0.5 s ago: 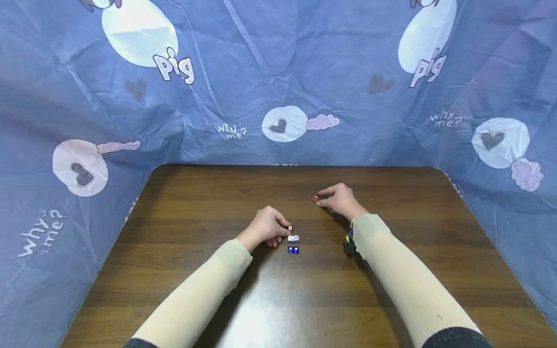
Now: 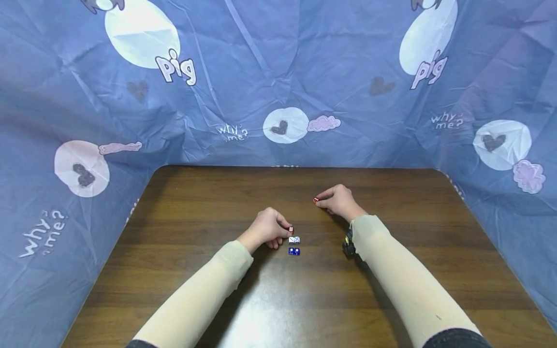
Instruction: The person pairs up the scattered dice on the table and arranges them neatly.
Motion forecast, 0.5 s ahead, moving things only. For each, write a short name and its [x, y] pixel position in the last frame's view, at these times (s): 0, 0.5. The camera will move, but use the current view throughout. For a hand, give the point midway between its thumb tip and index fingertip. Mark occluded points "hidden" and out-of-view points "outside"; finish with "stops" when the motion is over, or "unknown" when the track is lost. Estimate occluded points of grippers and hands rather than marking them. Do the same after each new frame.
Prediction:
red die: [316, 200] [312, 211]
right hand: [312, 201] [307, 212]

